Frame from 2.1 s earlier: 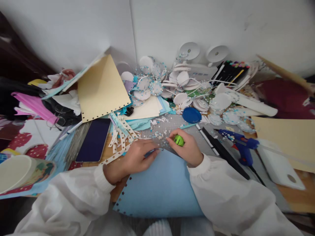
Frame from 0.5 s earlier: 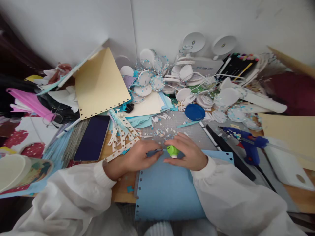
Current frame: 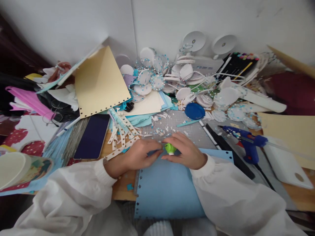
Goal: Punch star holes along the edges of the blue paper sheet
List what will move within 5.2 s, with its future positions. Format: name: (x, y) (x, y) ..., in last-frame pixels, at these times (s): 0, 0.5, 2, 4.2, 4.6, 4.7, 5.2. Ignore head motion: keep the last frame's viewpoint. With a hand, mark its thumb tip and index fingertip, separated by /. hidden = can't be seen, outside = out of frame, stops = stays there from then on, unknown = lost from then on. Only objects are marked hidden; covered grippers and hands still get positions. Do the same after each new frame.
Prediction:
left hand: (161, 152)/(162, 156) (160, 152)/(162, 156) (172, 167)/(163, 149) unknown
right hand: (162, 160)/(162, 145) (162, 159)/(161, 146) (163, 157)/(168, 153) (160, 157)/(163, 146) (160, 156)/(163, 146) (160, 156)/(163, 146) (162, 157)/(165, 149)

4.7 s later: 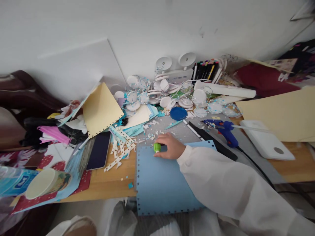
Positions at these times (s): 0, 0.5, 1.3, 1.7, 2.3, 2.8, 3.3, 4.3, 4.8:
blue paper sheet: (167, 180) (167, 180) (156, 180) (155, 177) (153, 177) (151, 176) (151, 176) (155, 177) (153, 175)
green craft punch: (157, 147) (157, 147) (153, 149) (154, 149) (157, 143) (157, 147) (152, 144) (158, 139) (156, 143)
right hand: (154, 157)/(155, 148) (154, 157)/(156, 149) (150, 158)/(150, 149) (150, 157)/(153, 149) (154, 149)/(157, 144) (155, 149)/(155, 147) (163, 138)/(160, 135) (159, 139)/(156, 134) (156, 144)/(154, 140)

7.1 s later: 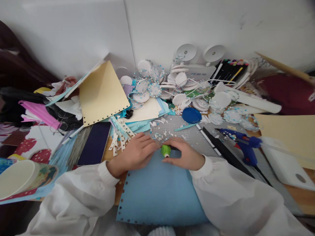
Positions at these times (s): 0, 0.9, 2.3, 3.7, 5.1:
left hand: (154, 148)/(159, 149) (165, 158)/(164, 144) (168, 163)/(158, 152) (169, 172)/(157, 151) (162, 162)/(156, 150)
right hand: (161, 161)/(162, 147) (160, 157)/(161, 151) (159, 158)/(165, 156) (157, 163)/(160, 154) (160, 161)/(160, 153)

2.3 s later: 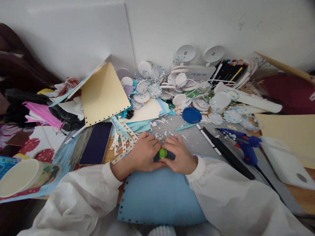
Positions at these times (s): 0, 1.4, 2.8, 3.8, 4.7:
green craft punch: (163, 153) (163, 153) (163, 153) (161, 149) (167, 148)
left hand: (168, 162)/(158, 151) (170, 171)/(158, 150) (162, 161)/(157, 150) (163, 157)/(154, 150) (165, 160)/(156, 148)
right hand: (160, 157)/(166, 156) (158, 162)/(161, 153) (160, 160)/(161, 153) (163, 155)/(163, 159) (163, 154)/(163, 145)

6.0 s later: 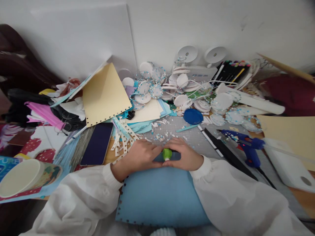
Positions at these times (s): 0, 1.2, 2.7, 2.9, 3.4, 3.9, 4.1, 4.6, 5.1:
left hand: (167, 163)/(159, 152) (171, 167)/(161, 154) (171, 169)/(162, 149) (172, 169)/(163, 148) (172, 168)/(164, 145) (168, 157)/(167, 149) (167, 157)/(168, 153) (164, 160)/(166, 159) (166, 157)/(168, 144)
right hand: (163, 166)/(162, 152) (164, 159)/(167, 159) (161, 161)/(164, 152) (161, 160)/(163, 150) (161, 157)/(163, 148) (169, 145)/(162, 146) (168, 144)/(162, 146) (167, 145)/(162, 148) (171, 143)/(165, 140)

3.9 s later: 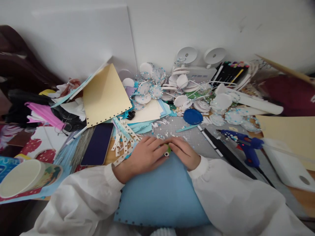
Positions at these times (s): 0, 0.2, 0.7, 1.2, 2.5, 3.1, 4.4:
green craft punch: (168, 151) (168, 149) (167, 149) (167, 149) (150, 129) (153, 137) (147, 151)
left hand: (168, 157)/(167, 148) (167, 157)/(168, 153) (165, 159)/(167, 158) (166, 156)/(169, 144) (147, 128)/(157, 126) (148, 131)/(161, 137) (154, 154)/(155, 156)
right hand: (169, 144)/(163, 146) (169, 144)/(163, 146) (168, 145)/(163, 147) (172, 142)/(166, 139) (173, 148)/(172, 150) (189, 131)/(185, 128) (187, 128)/(191, 129)

